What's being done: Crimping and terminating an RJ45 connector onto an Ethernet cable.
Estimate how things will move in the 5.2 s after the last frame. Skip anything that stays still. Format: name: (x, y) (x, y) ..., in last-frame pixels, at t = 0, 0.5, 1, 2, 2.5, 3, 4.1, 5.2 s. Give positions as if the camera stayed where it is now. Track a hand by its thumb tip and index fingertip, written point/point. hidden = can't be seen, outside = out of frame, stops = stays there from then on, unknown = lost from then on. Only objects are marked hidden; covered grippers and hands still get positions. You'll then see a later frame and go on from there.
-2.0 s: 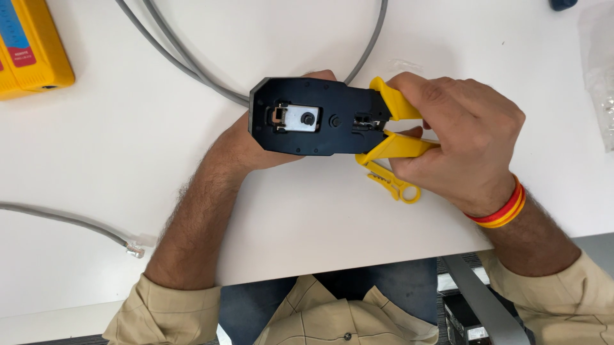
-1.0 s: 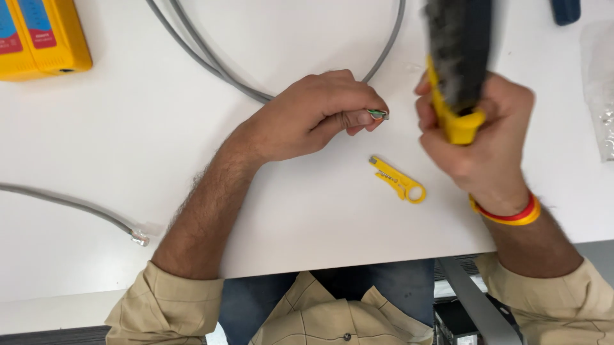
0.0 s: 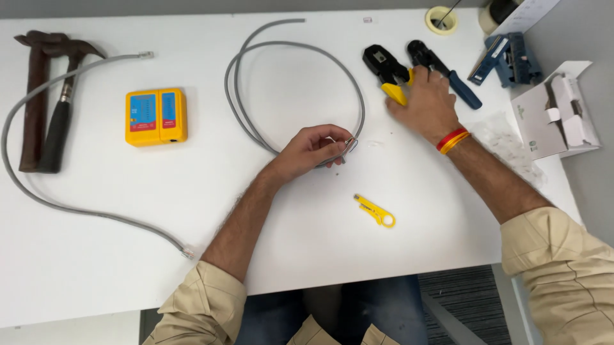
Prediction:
yellow-handled crimping tool: (395, 77) (398, 62) (409, 24) stops
looped grey Ethernet cable with stripped end: (360, 96) (364, 70) (373, 51) (372, 4) (374, 2) (376, 8) (377, 13) outside
left hand: (345, 146)/(352, 143) (341, 117)/(347, 118) (340, 95)/(343, 102) (328, 54)/(332, 63) (332, 58)/(335, 61) (330, 57)/(328, 52) (323, 82)/(325, 79) (328, 79)/(332, 78)
right hand: (388, 105)/(419, 72) (384, 103)/(424, 68) (397, 13)/(390, 2) (353, 80)/(353, 75) (334, 94)/(332, 85) (358, 76)/(350, 73) (357, 74)/(354, 55) (353, 73)/(357, 53)

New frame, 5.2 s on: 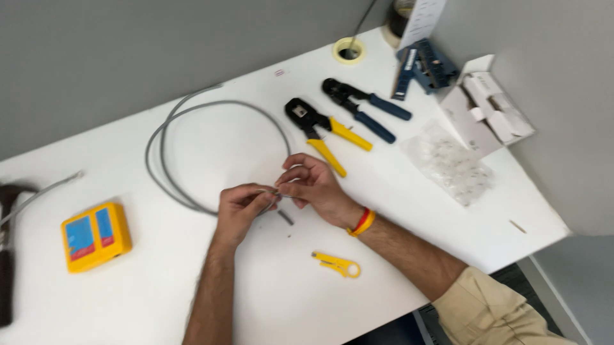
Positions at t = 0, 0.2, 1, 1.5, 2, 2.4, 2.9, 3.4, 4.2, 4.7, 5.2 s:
looped grey Ethernet cable with stripped end: (279, 127) (282, 137) (280, 138) (278, 140) (282, 138) (293, 142) (295, 147) (293, 149) (289, 149) (284, 143) (291, 142)
left hand: (271, 194)/(275, 192) (277, 199)/(281, 196) (281, 197)/(285, 186) (281, 195)/(288, 184) (271, 188)/(262, 187) (279, 196)/(275, 187) (276, 199)/(276, 194) (277, 200)/(277, 196) (281, 199)/(278, 189) (282, 195)/(280, 187) (276, 194)/(275, 188)
right hand: (286, 187)/(285, 170) (295, 183)/(291, 170) (281, 200)/(274, 190) (287, 199)/(284, 192) (289, 193)/(291, 188) (284, 193)/(285, 185) (286, 199)/(287, 191) (284, 202)/(286, 194) (283, 199)/(282, 191) (287, 193)/(282, 185) (294, 187)/(290, 177)

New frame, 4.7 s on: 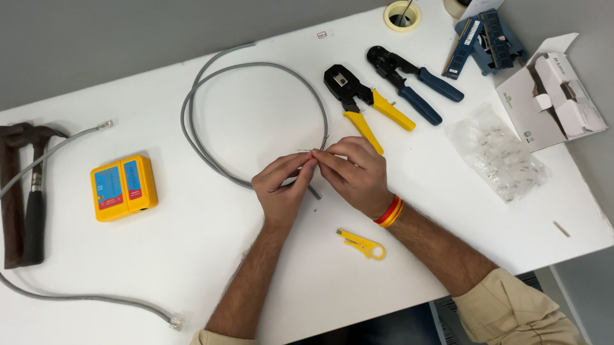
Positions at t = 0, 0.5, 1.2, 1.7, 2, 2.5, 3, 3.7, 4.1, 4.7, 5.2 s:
looped grey Ethernet cable with stripped end: (320, 102) (327, 101) (343, 102) (341, 98) (345, 97) (343, 99) (341, 99) (340, 100) (341, 102) stops
left hand: (312, 161)/(310, 152) (305, 159)/(304, 152) (308, 167)/(312, 169) (310, 163)/(314, 163) (309, 162)/(306, 166) (319, 163)/(325, 165) (313, 155)/(322, 159) (301, 151)/(311, 153) (328, 168)/(327, 163) (323, 165)/(333, 166) (320, 171)/(324, 165)
right hand: (319, 159)/(316, 151) (328, 155)/(325, 143) (327, 170)/(320, 175) (323, 176)/(322, 181) (335, 152)/(336, 160) (331, 156)/(336, 164) (331, 157)/(337, 164) (336, 155)/(341, 160) (337, 154)/(340, 156) (334, 160)/(339, 165) (341, 152)/(345, 156)

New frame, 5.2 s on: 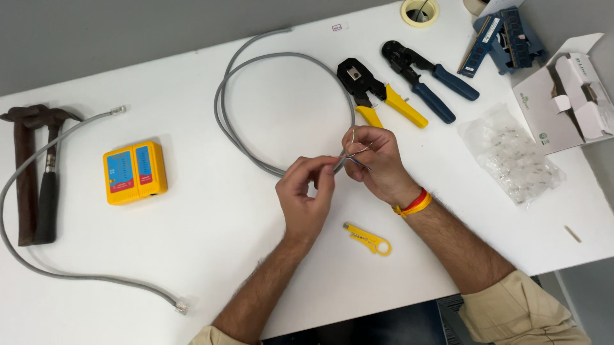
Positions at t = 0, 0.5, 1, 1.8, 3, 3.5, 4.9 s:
looped grey Ethernet cable with stripped end: (350, 99) (350, 97) (348, 96) (347, 100) (354, 109) (352, 113) (347, 111)
left hand: (327, 165)/(331, 160) (334, 165)/(337, 161) (327, 161)/(333, 160) (323, 176)/(323, 169) (309, 172)/(309, 179) (309, 176)/(307, 179) (317, 173)/(310, 167)
right hand: (349, 147)/(353, 151) (342, 153)/(348, 156) (348, 144)/(344, 133) (327, 172)/(334, 167) (323, 180)/(332, 177) (320, 182)/(331, 178) (321, 175)/(331, 168)

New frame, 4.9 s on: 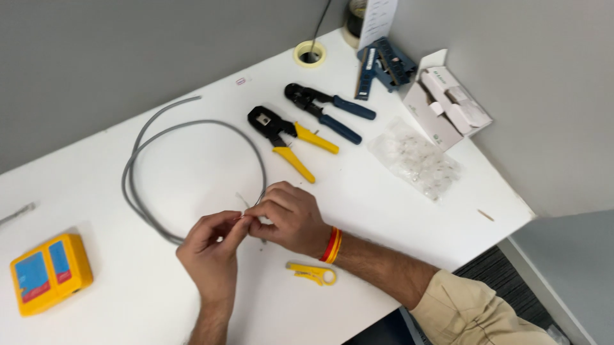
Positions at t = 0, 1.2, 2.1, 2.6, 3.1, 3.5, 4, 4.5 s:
looped grey Ethernet cable with stripped end: (258, 153) (236, 141) (231, 136) (229, 136) (228, 137) (232, 138) stops
left hand: (246, 218)/(237, 214) (240, 209)/(240, 213) (236, 206)/(240, 202) (236, 203)/(237, 200) (238, 204)/(240, 200) (249, 214)/(244, 196) (246, 206)/(245, 199) (242, 205)/(244, 201)
right hand: (246, 221)/(252, 213) (261, 186)/(246, 193) (255, 203)/(251, 201) (257, 189)/(253, 200) (250, 210)/(248, 208) (254, 200)/(252, 200) (253, 204)/(252, 203) (251, 205)/(252, 205)

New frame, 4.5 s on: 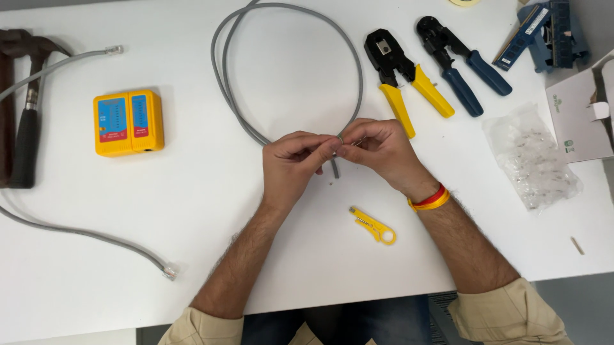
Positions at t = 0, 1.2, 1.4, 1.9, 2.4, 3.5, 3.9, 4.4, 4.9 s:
right hand: (340, 149)/(342, 149) (359, 139)/(356, 136) (353, 150)/(351, 144) (343, 151)/(356, 129) (351, 143)/(342, 142) (345, 147)/(364, 135) (345, 146)/(378, 135) (342, 146)/(377, 148) (344, 142)/(381, 148)

